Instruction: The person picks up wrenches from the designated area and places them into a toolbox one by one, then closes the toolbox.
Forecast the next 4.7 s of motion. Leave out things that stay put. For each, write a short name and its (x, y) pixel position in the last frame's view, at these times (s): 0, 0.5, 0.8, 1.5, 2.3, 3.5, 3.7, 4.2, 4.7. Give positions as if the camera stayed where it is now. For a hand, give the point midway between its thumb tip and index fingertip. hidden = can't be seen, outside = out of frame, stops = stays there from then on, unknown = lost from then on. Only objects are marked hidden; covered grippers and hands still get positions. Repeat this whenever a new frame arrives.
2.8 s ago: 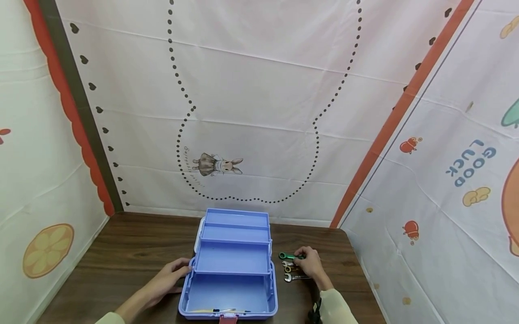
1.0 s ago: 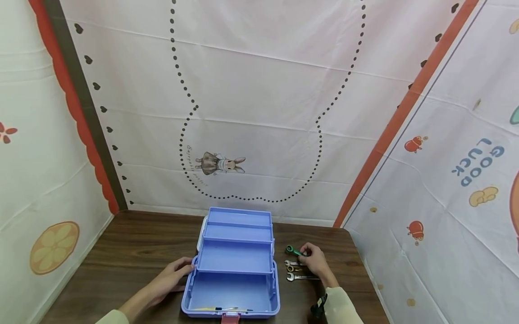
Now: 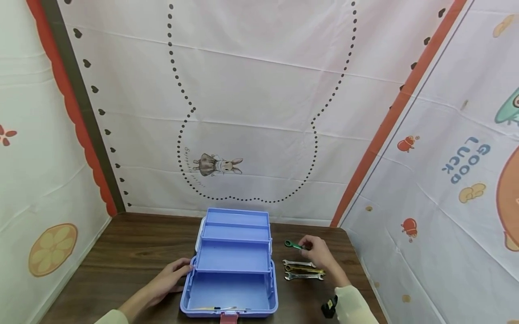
green ratchet wrench: (302, 248) (293, 245) (279, 245) (255, 251) (241, 260) (235, 260) (235, 260) (234, 265) (233, 266)
right hand: (298, 251) (287, 248) (273, 248) (249, 255) (233, 264) (226, 264) stops

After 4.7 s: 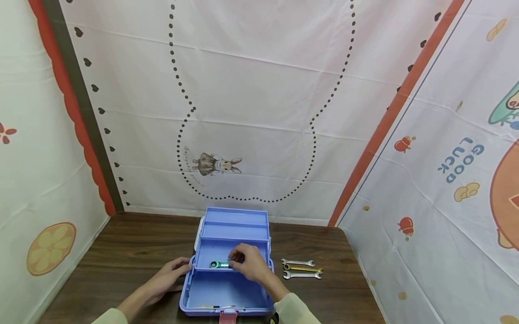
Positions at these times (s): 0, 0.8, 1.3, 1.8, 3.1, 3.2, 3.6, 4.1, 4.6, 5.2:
right hand: (226, 262) (226, 262) (227, 259) (246, 261) (294, 254) (295, 254) (296, 257) (294, 262) stops

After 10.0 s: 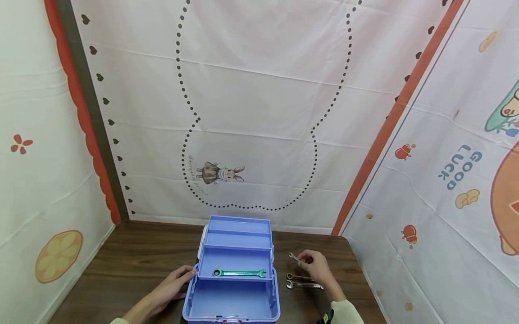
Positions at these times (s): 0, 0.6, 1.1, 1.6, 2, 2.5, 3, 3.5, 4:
small silver open-end wrench: (301, 261) (293, 257) (275, 256) (256, 260) (243, 265) (237, 266) stops
right hand: (296, 264) (287, 259) (269, 260) (250, 264) (238, 268) (230, 269) (229, 270) (228, 271) (229, 267)

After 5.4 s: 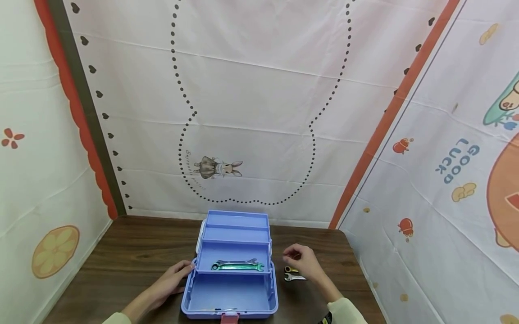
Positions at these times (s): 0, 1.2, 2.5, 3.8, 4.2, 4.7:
right hand: (281, 258) (301, 268) (295, 272) stops

